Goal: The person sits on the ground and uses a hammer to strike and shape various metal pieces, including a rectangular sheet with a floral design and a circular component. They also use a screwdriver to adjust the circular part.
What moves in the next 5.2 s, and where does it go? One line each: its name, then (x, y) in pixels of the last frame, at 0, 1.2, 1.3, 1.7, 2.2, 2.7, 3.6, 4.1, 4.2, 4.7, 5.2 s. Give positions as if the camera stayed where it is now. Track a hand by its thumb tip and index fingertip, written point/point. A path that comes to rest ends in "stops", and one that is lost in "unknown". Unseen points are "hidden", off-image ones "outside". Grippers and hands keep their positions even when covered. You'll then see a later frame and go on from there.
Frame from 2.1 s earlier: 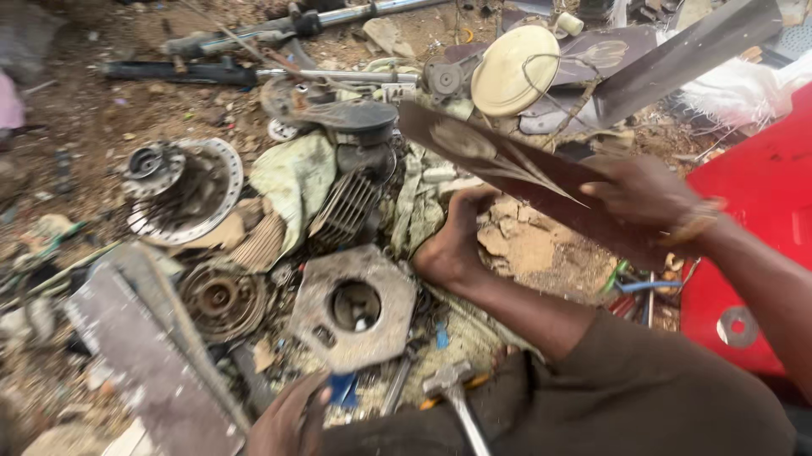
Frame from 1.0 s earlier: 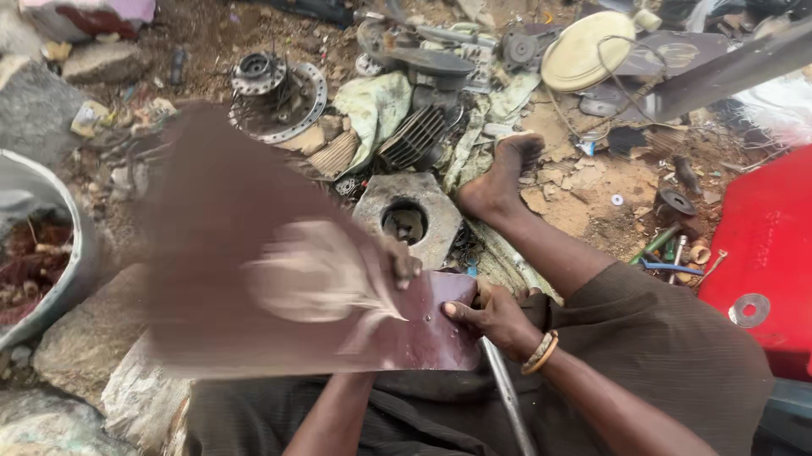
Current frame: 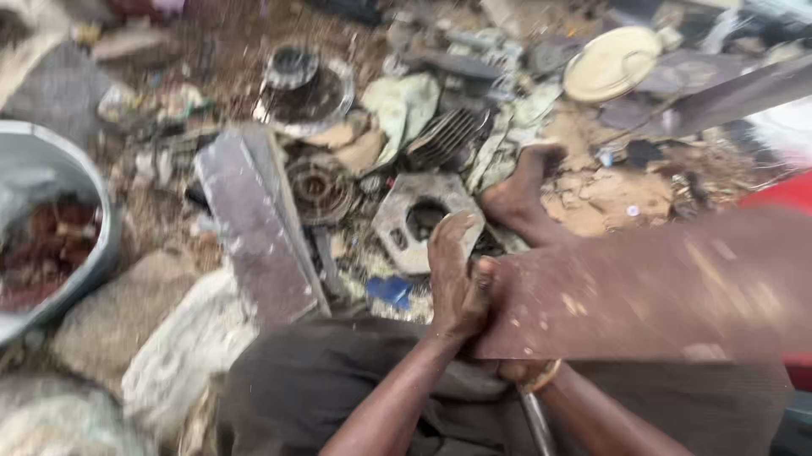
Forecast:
maroon fan blade with tulip design: (647, 291) (392, 221) (353, 181) (630, 367) (376, 174) (307, 188) (240, 253) stops
maroon blade end with mounting bracket: hidden hidden hidden hidden hidden (515, 335) (464, 311) (457, 331) (459, 325) (479, 282) (505, 296)
left hand: (493, 263)/(474, 215) (368, 217)/(379, 211) (367, 214)/(370, 248) (551, 341)/(569, 301) (392, 236)/(402, 265) (328, 209)/(341, 237) (399, 236)/(409, 234) (395, 274)/(452, 291) (387, 286)/(443, 296) (467, 267)/(449, 241) (482, 289)/(480, 266)
right hand: (515, 293)/(486, 281) (514, 360)/(497, 310) (518, 317)/(499, 288) (506, 287)/(477, 258) (503, 346)/(487, 295) (526, 328)/(519, 312) (473, 307)/(470, 289) (451, 337)/(459, 308) (445, 338)/(458, 309) (475, 301)/(480, 294) (496, 330)/(488, 290)

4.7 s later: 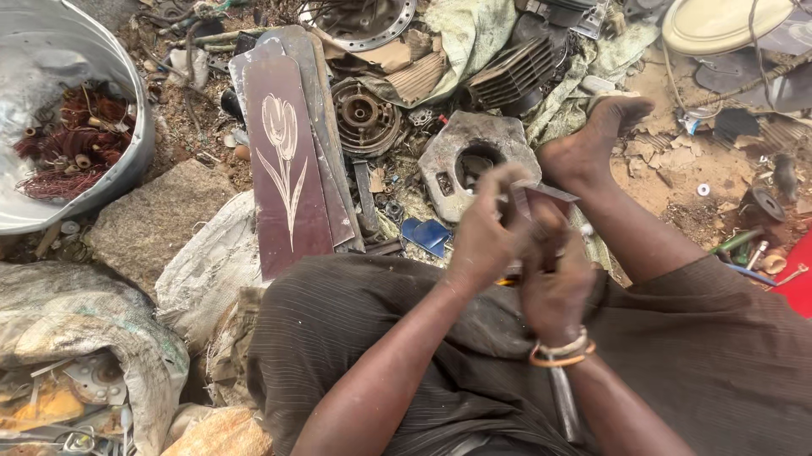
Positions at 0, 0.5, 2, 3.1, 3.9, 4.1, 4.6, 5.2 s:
maroon blade end with mounting bracket: (539, 222) (562, 241) (610, 251) (520, 286) (529, 302) (520, 290) (521, 275) hidden
left hand: (534, 202)/(513, 173) (543, 229)/(541, 206) (512, 188)/(500, 180) (520, 199)/(536, 195) (533, 194)/(543, 214) (519, 205)/(549, 184) (552, 237)/(552, 225) (573, 261)/(585, 237)
right hand: (527, 242)/(535, 235) (544, 275)/(539, 234) (638, 230)/(591, 223) (536, 257)/(510, 258) (551, 270)/(524, 260) (540, 252)/(521, 247) (546, 251)/(525, 242) (538, 284)/(530, 261)

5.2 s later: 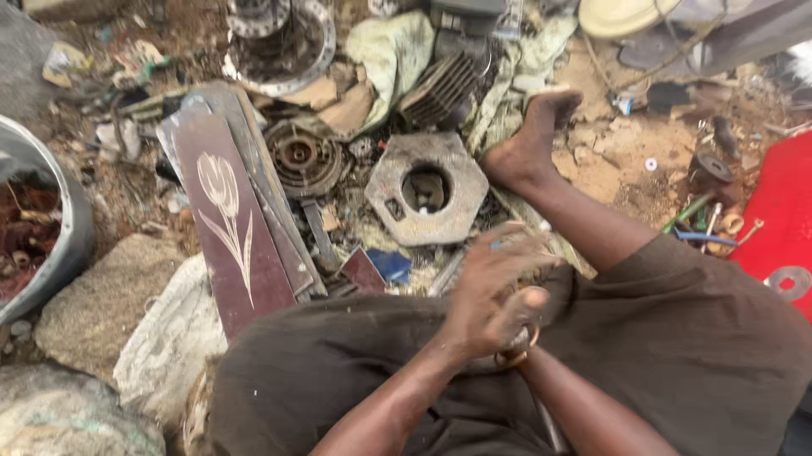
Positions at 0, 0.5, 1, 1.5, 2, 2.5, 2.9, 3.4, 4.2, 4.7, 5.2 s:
maroon blade end with mounting bracket: hidden hidden (515, 269) (485, 261) (526, 247) (462, 240) outside hidden hidden hidden hidden
small maroon blade fragment: (362, 271) (362, 271) (362, 271) (362, 271) (362, 271) (362, 271) (362, 271) (362, 271) (373, 193) hidden hidden
small maroon blade fragment: hidden hidden hidden hidden (401, 248) (370, 251) (370, 251) (370, 251) (377, 184) hidden hidden
left hand: (525, 286)/(537, 253) (513, 266)/(532, 242) (512, 246)/(495, 253) (476, 253)/(470, 242) (389, 235)/(389, 236) (435, 253)/(444, 233) outside (306, 231)/(313, 214) (364, 208)/(353, 207) unknown
right hand: (516, 290)/(504, 270) (498, 271)/(486, 258) (533, 246)/(506, 237) (490, 250)/(502, 285) (522, 247)/(518, 238) (488, 255)/(488, 234) (497, 230)/(494, 238) (477, 261)/(478, 256) (485, 254)/(492, 243) (474, 252)/(478, 247) (556, 251)/(555, 245)

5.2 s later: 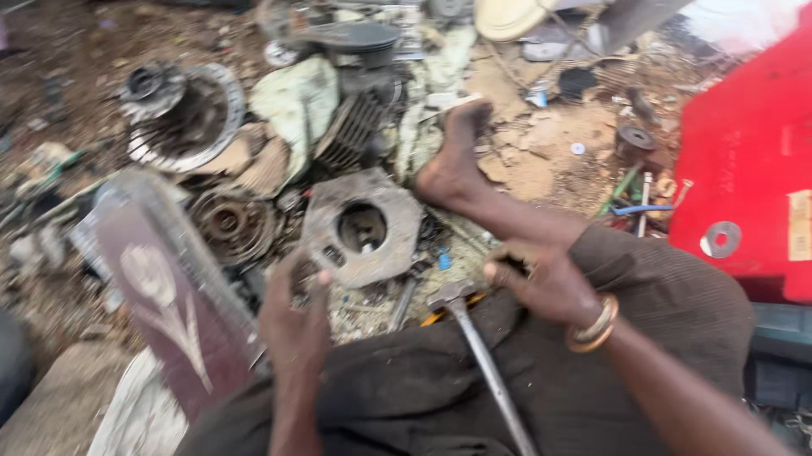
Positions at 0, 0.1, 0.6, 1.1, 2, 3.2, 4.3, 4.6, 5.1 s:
bent maroon fan blade: (628, 23) (628, 23) outside outside (382, 235) hidden (278, 230) (276, 233) (284, 233)
left hand: (325, 269)/(301, 246) (308, 274)/(290, 257) (255, 298)/(246, 291) (299, 269)/(293, 259) (360, 282)/(335, 227) unknown
right hand: (498, 271)/(498, 264) (546, 221)/(540, 210) (443, 165)/(477, 105) (450, 156)/(485, 97) (397, 185)/(360, 179) outside (623, 142)/(649, 135) (585, 79)/(608, 58) (523, 10)/outside

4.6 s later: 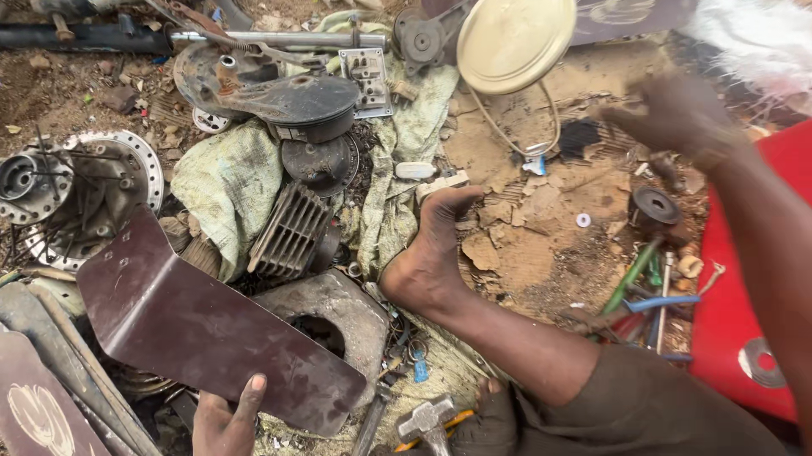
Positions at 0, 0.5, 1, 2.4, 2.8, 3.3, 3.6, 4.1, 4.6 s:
bent maroon fan blade: (216, 332) (221, 335) (223, 328) (224, 324) outside stops
round cream fan motor housing: (514, 38) (516, 48) (509, 171) (575, 281) stops
maroon fan blade with tulip design: (615, 15) (615, 15) (615, 15) outside (785, 396) (168, 420) (268, 396) (350, 438) (220, 383)
left hand: (260, 376)/(249, 366) (274, 374)/(253, 359) (271, 367)/(254, 364) (279, 346)/(263, 346) (324, 397)/(318, 360) outside/(298, 427) outside/(332, 433) outside (305, 432)/(311, 451)
right hand: (590, 133)/(619, 104) (514, 51)/(557, 5) (526, 229)/(532, 172) outside (600, 400)/(595, 385) outside outside outside outside

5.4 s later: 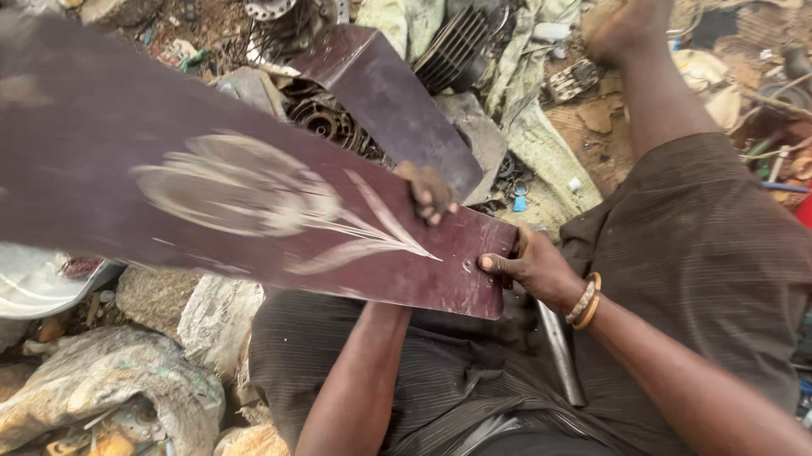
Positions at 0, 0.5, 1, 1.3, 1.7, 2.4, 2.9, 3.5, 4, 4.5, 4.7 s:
maroon fan blade with tulip design: (241, 196) (717, 242) (720, 201) (554, 198) (660, 277) (385, 138) (376, 115) (704, 294) (402, 156) (709, 316) (407, 90)
left hand: (390, 200)/(422, 204) (540, 219)/(525, 224) (531, 225)/(519, 178) (577, 271)/(551, 192) (529, 235)/(537, 216) (385, 143)/(375, 123) (474, 200)/(470, 201) (563, 248)/(562, 206) (358, 143)/(367, 175) (604, 300)/(643, 266) (472, 201)/(477, 207)
right hand: (532, 117)/(515, 88) (514, 228)/(500, 205) (520, 257)/(512, 241) (551, 217)/(544, 204) (541, 233)/(539, 225) (528, 300)/(524, 292) (656, 210)/(562, 201) (582, 225)/(560, 214) (534, 276)/(526, 267) (583, 228)/(558, 207) (576, 245)/(553, 217)

